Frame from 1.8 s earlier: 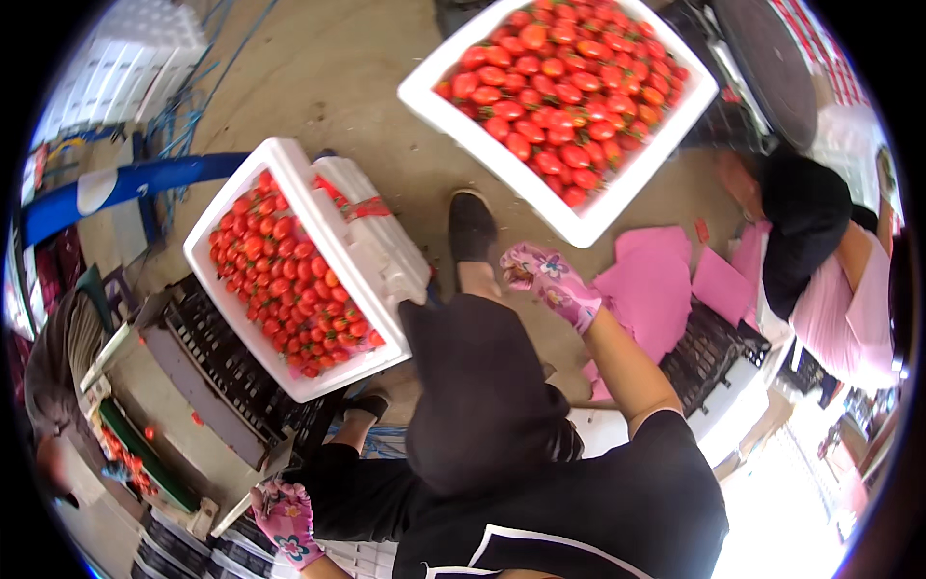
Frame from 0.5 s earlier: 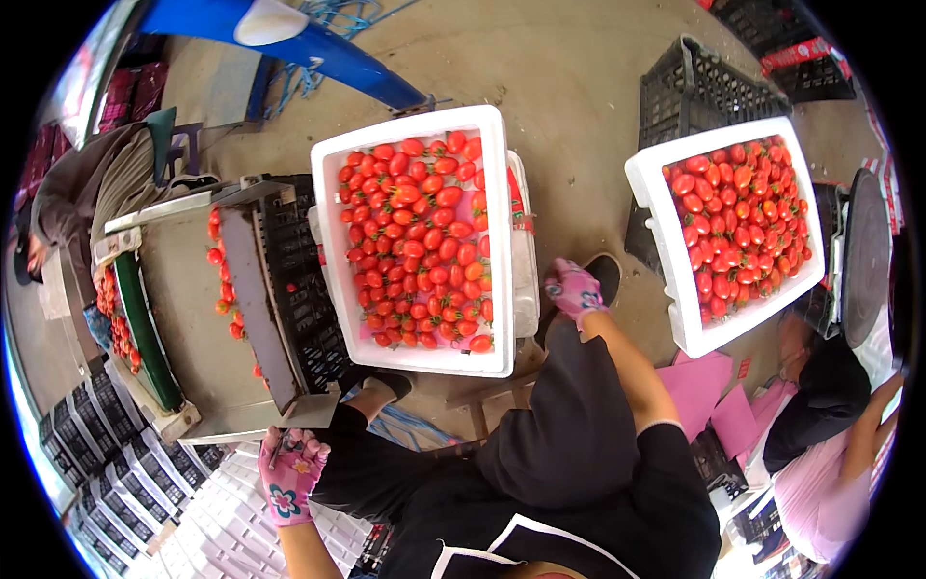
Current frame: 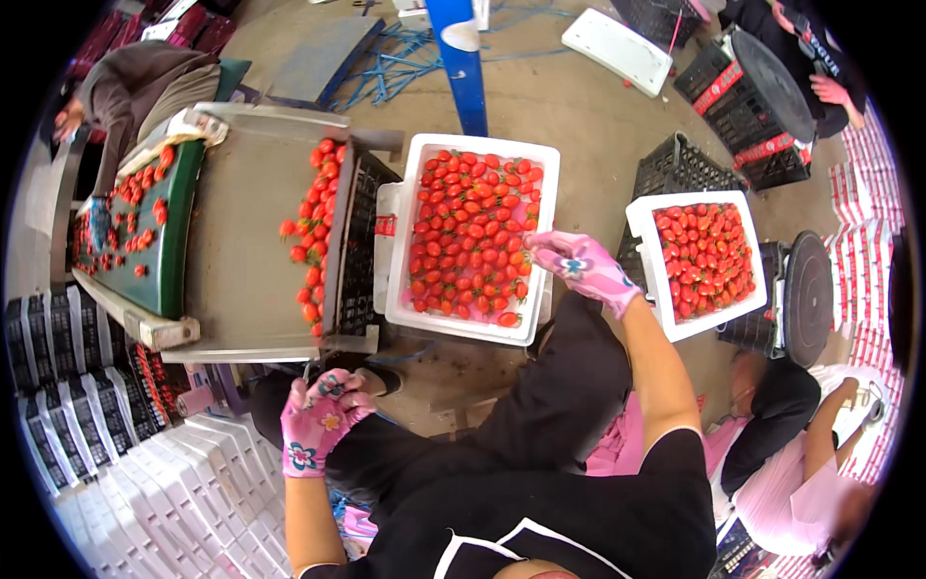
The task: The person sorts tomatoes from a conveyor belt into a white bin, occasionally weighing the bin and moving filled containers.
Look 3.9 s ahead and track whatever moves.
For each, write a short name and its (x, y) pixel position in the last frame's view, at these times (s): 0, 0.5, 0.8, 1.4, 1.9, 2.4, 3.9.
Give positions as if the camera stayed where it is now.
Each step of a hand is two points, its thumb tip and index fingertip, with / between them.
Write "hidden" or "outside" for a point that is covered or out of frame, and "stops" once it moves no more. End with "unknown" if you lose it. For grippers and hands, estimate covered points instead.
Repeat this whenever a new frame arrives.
left hand: (304, 376)/(340, 381) (405, 400)/(423, 399) (286, 376)/(298, 366) (301, 357)/(317, 346) (323, 341)/(335, 331) (339, 371)/(344, 361) (287, 235)/(290, 228)
right hand: (544, 248)/(539, 239) (411, 444)/(393, 419) (438, 413)/(424, 393) (452, 328)/(453, 306) (480, 282)/(485, 264) (477, 288)/(484, 269) (472, 312)/(474, 292)

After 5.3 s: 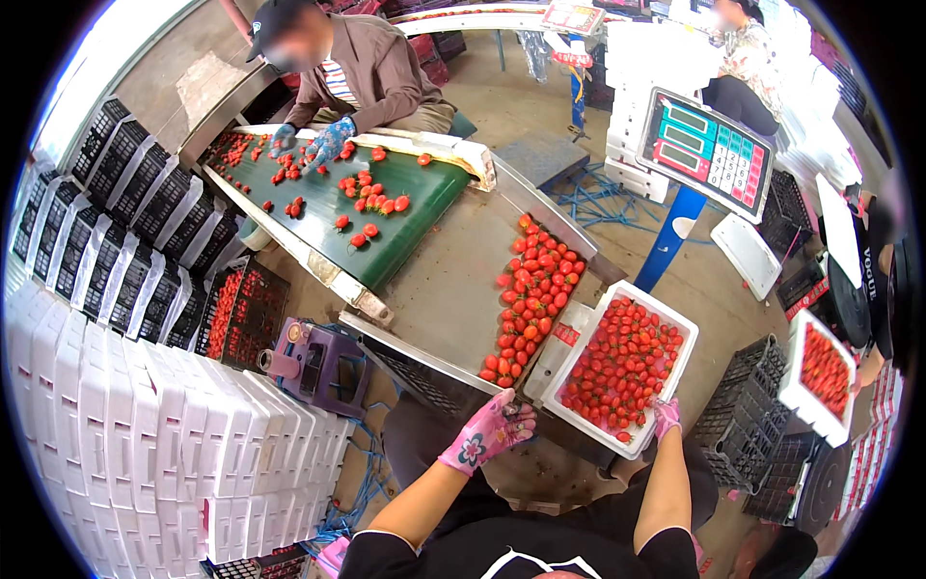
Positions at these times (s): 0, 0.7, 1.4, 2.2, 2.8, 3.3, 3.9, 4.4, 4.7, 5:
white foam bin of tomatoes: (621, 368) (612, 369) (592, 370) (586, 371) (586, 369) (610, 384) (620, 380) stops
metal chute gate with lever: (558, 318) (553, 333) (557, 345) (551, 343) (564, 329) (554, 326) stops
left hand: (510, 392)/(527, 406) (503, 390)/(519, 404) (537, 432)/(540, 432) (528, 418)/(538, 430) (520, 414)/(523, 423) (500, 403)/(500, 415) (508, 437)/(518, 444) stops
right hand: (651, 397)/(660, 397) (646, 397)/(652, 388) (614, 403)/(624, 391) (614, 403)/(626, 390) (621, 405)/(631, 392) (650, 410)/(659, 394) (653, 377)/(662, 362) (612, 353)/(624, 332) (597, 407)/(594, 384) (643, 381)/(645, 364)

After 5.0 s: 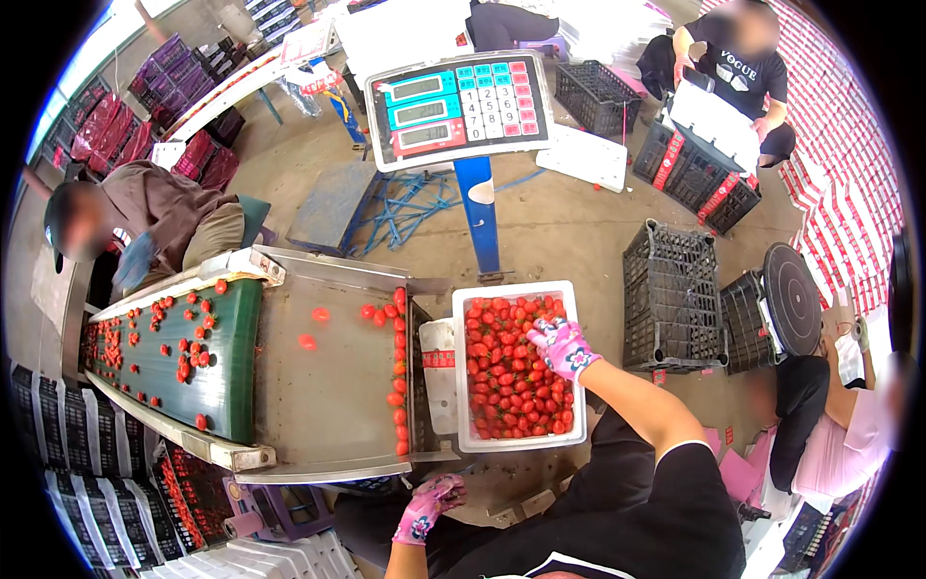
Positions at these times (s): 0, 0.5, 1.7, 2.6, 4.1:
left hand: (453, 486)/(458, 480) (453, 483)/(455, 479) (432, 486)/(444, 485) (437, 485)/(446, 488) (438, 500)/(445, 502)
right hand: (540, 353)/(533, 335) (556, 338)/(551, 319) (594, 289)/(593, 289) (538, 307)/(531, 304) (558, 313)/(543, 301)

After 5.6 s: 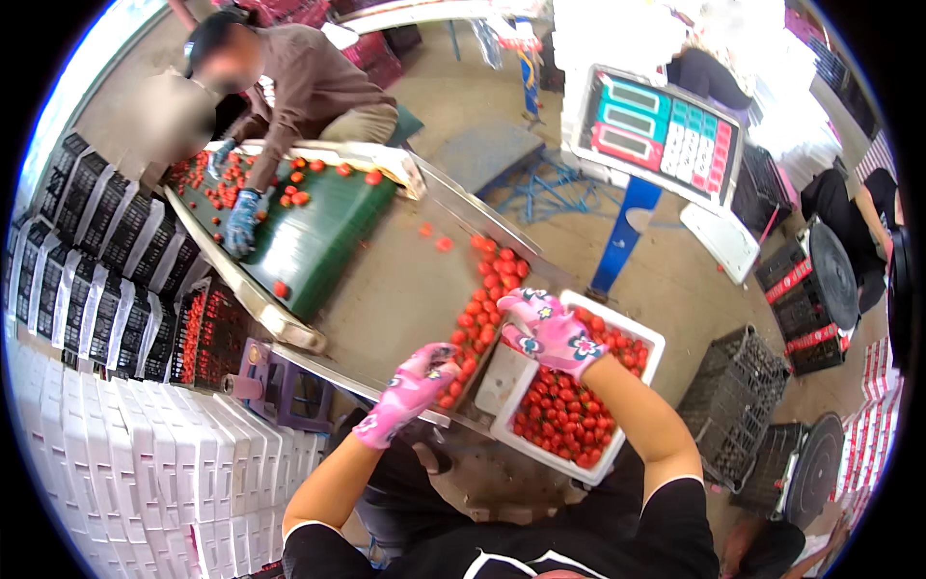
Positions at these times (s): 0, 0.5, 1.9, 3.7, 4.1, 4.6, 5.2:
handful of red tomatoes: (475, 336) (488, 318) (595, 376) (622, 368) hidden hidden hidden
left hand: (471, 369)/(468, 349) (484, 339)/(472, 321) (578, 382)/(572, 341) (598, 373)/(615, 343) (465, 334)/(469, 297) (459, 362)/(477, 323) (473, 351)/(482, 323)
right hand: (524, 327)/(522, 302) (488, 285)/(501, 252) (610, 377)/(629, 353) (648, 371)/(649, 361) (632, 379)/(636, 367) (622, 387)/(626, 377) (616, 385)/(620, 371)

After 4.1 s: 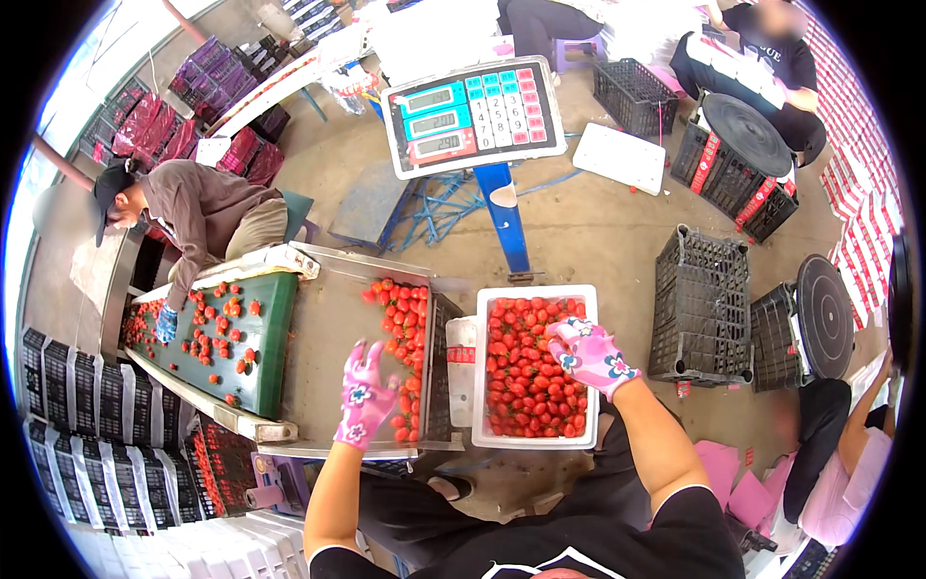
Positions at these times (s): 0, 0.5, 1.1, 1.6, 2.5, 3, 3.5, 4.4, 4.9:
white foam bin of tomatoes: (535, 366) (535, 366) (535, 366) (535, 366) (535, 366) (535, 366) (542, 367) (684, 287) (724, 319)
left hand: (397, 379)/(385, 347) (410, 403)/(408, 363) (417, 388)/(413, 361) (402, 366)/(399, 351) (546, 496)/(548, 480) (532, 451)/(537, 447) (532, 432)/(535, 430) (600, 371)/(602, 358) (482, 451)/(490, 443)
right hand: (556, 345)/(557, 331) (552, 356)/(554, 345) (546, 356)/(546, 342) (559, 343)/(560, 332) (565, 349)/(568, 336) (592, 350)/(602, 331) (582, 366)/(581, 359) (721, 328)/(718, 323) (733, 346)/(728, 337)

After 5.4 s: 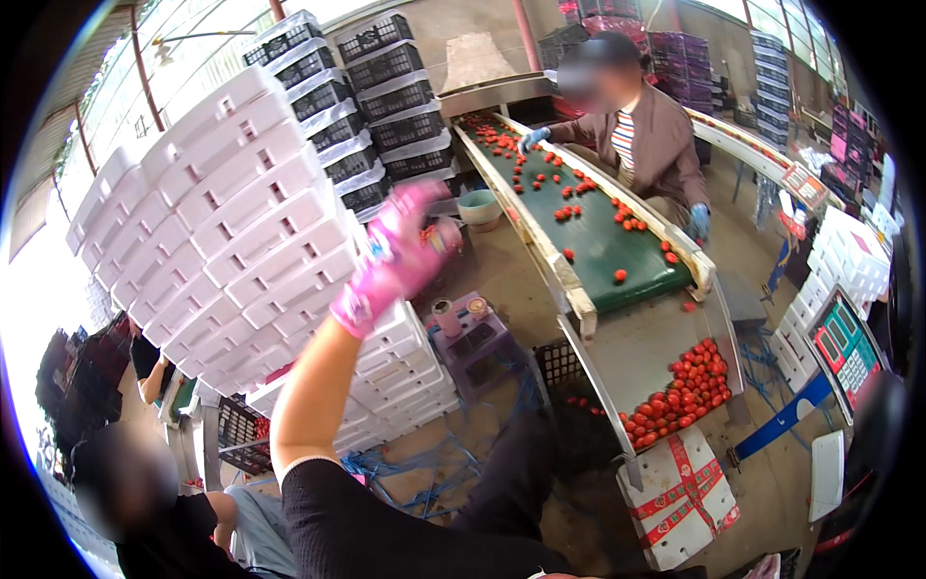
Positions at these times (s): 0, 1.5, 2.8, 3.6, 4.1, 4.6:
white foam bin with pink liner: hidden (396, 15) (687, 485) (670, 478) (663, 463) (678, 492)
left hand: (449, 228)/(441, 190) (377, 90)/(385, 42) (613, 458)/(619, 473) (676, 393)/(688, 388) (650, 383)/(659, 376) (650, 378)/(653, 373)
right hand: (774, 536)/(781, 532) (732, 486)/(738, 473) (696, 515)/(700, 519) (681, 510)/(689, 510) (670, 499)/(681, 501) (683, 525)/(693, 524)

